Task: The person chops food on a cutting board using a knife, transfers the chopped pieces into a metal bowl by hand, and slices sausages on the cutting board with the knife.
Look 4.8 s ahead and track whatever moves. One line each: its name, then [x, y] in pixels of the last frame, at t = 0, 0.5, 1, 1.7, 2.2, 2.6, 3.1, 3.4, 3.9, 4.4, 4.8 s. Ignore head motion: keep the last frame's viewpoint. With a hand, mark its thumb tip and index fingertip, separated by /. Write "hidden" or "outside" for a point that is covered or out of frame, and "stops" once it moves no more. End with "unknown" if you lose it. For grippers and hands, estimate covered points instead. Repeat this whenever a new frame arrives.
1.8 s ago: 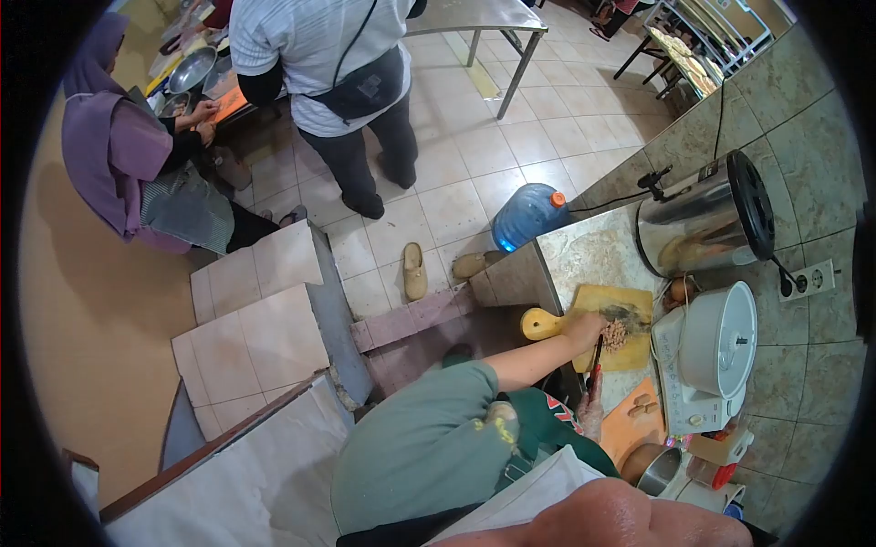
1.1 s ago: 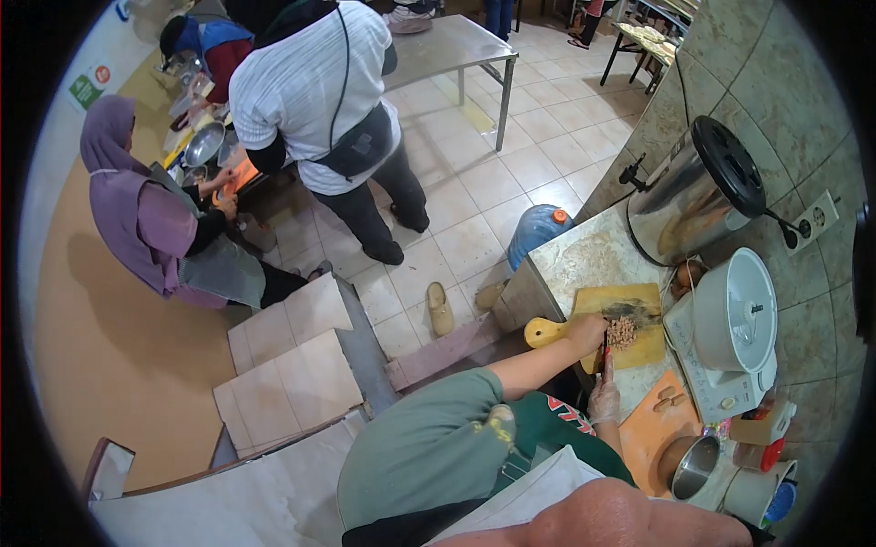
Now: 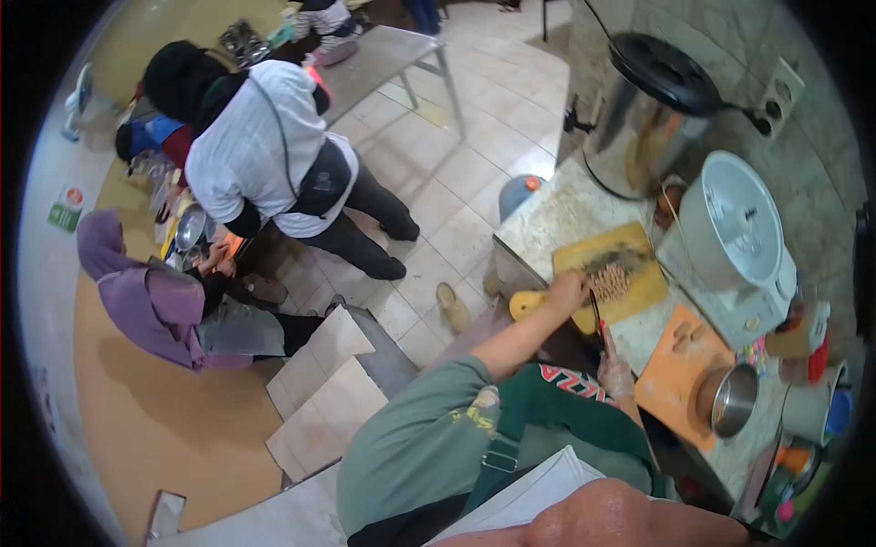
red-handled knife: [601, 324] [593, 312] [598, 333] [636, 338] [705, 364] [698, 359] stops
yellow wooden cutting board: [606, 278] [606, 278] [606, 278] [602, 279] [595, 287] [648, 317] [731, 387] [743, 402] [747, 402] [747, 407] [714, 365]
pile of diced sausage: [609, 282] [609, 282] [609, 282] [603, 284] [590, 287] [631, 318] [738, 390] [730, 396] [720, 404] stops
left hand: [587, 287]/[583, 286] [585, 288]/[582, 286] [584, 284]/[586, 281] [525, 276]/[542, 297] [515, 316]/[527, 305] [550, 360]/[562, 338] [656, 416]/[665, 392] [682, 431]/[685, 405] [683, 431]/[688, 404] [675, 434]/[681, 406] [596, 386]/[604, 358]
right hand: [604, 355]/[607, 324] [597, 343]/[602, 312] [608, 354]/[607, 334] [633, 368]/[645, 339] [679, 388]/[697, 372] [704, 379]/[717, 359] [712, 418]/[720, 396] [723, 397]/[728, 378] [741, 395]/[744, 387] [737, 397]/[742, 376] [740, 389]/[744, 377]

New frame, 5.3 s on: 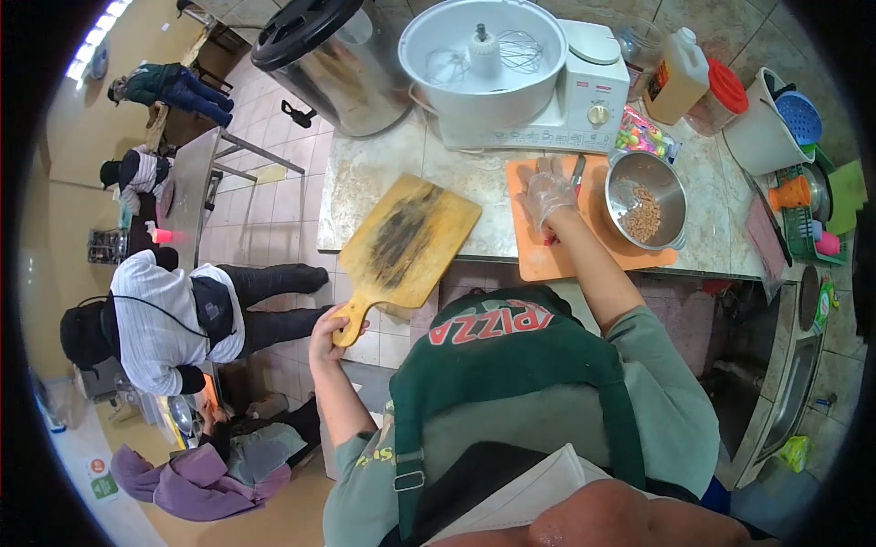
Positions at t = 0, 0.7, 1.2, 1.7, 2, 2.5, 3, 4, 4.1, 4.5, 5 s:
red-handled knife: [572, 183] [572, 183] [572, 183] [568, 203] [489, 235] [455, 225] [428, 226] [484, 214] [495, 202] [507, 203] [507, 203]
yellow wooden cutting board: [408, 242] [427, 205] stops
metal bowl: [643, 201] [643, 201] [643, 201] [643, 201] [643, 201] [643, 201] [643, 201] [643, 201] [643, 201] [644, 197] [497, 175]
pile of diced sausage: [641, 217] [641, 217] [641, 217] [641, 217] [641, 217] [641, 217] [641, 217] [641, 217] [641, 217] [641, 201] [499, 186]
sausage piece: [528, 183] [528, 183] [528, 183] [429, 201] [394, 208] [412, 212] [418, 209] [423, 208] [421, 208] [413, 209] [422, 207]
left hand: [344, 320]/[355, 302] [365, 262]/[349, 248] [405, 241]/[398, 224] [431, 209]/[422, 191] [396, 214]/[390, 203] [411, 217]/[405, 215] [416, 213]/[412, 212] [421, 216]/[419, 218] stops
right hand: [527, 186]/[526, 171] [476, 186]/[469, 180] [454, 194]/[453, 172] [569, 216]/[581, 192] [493, 260]/[491, 224] [464, 247]/[452, 213] [439, 246]/[431, 214] [488, 240]/[478, 211] [508, 226]/[495, 196] [608, 204]/[619, 187] [486, 249]/[489, 243]

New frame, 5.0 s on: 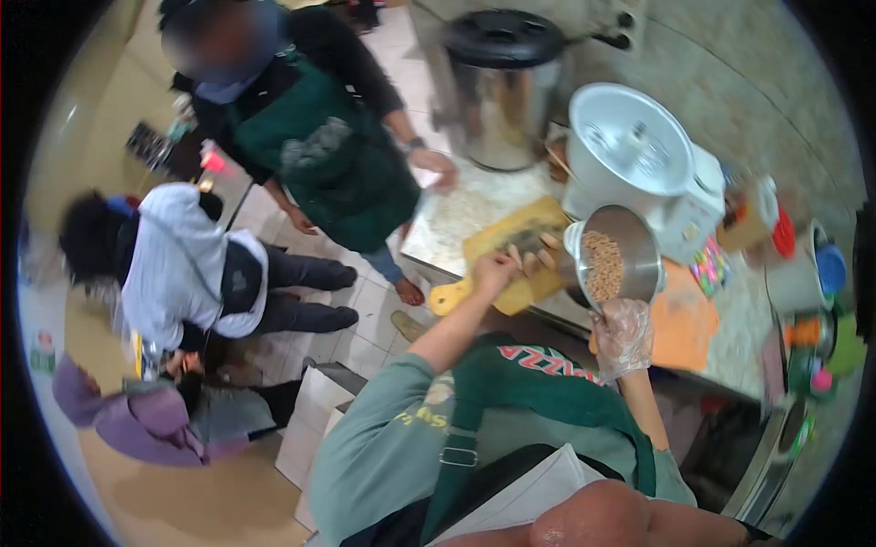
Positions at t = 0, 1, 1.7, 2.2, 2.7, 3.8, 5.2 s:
red-handled knife: [595, 281] [595, 281] [595, 281] [590, 275] [582, 271] [526, 290] [534, 292]
metal bowl: [616, 257] [419, 180] [316, 79] hidden hidden hidden hidden
pile of diced sausage: [602, 265] [445, 187] hidden hidden hidden hidden hidden
right hand: [598, 317]/[600, 313] [471, 182]/[476, 174] [493, 233]/[488, 228] [581, 314]/[588, 279] [590, 296]/[592, 271] [536, 304]/[530, 270] [550, 322]/[543, 286]

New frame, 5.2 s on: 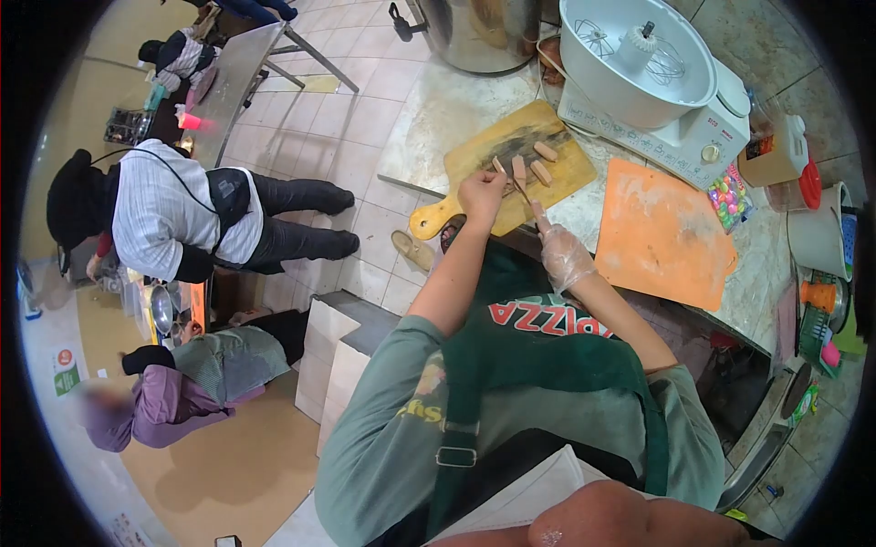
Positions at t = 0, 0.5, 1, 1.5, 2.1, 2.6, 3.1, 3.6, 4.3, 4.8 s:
red-handled knife: [530, 208] [518, 201] [512, 194] [526, 210] [536, 214] [523, 204] [524, 201] [524, 202] [516, 194] [533, 212]
right hand: [547, 243]/[539, 201] [538, 233]/[526, 188] [527, 220]/[518, 175] [543, 245]/[532, 204] [553, 250]/[543, 209] [530, 227]/[530, 189] [534, 221]/[526, 184] [531, 226]/[527, 190] [531, 222]/[520, 182] [546, 246]/[542, 211]

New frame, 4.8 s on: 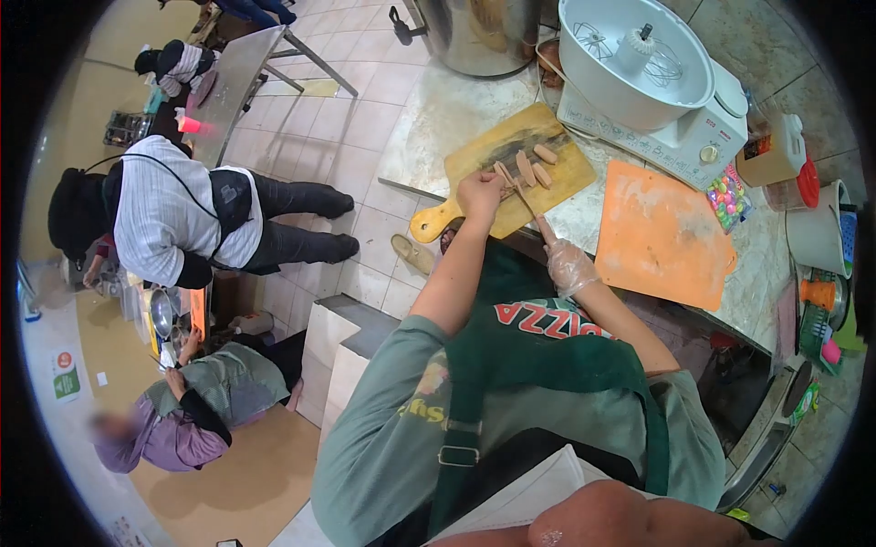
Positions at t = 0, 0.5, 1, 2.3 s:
red-handled knife: [534, 215] [517, 196] [531, 214] [547, 223]
left hand: [498, 177]/[497, 179] [498, 177]/[495, 179] [496, 180]/[493, 181] [513, 198]/[508, 193]
right hand: [547, 248]/[542, 214] [534, 230]/[523, 188] [552, 252]/[538, 211] [565, 257]/[555, 222]

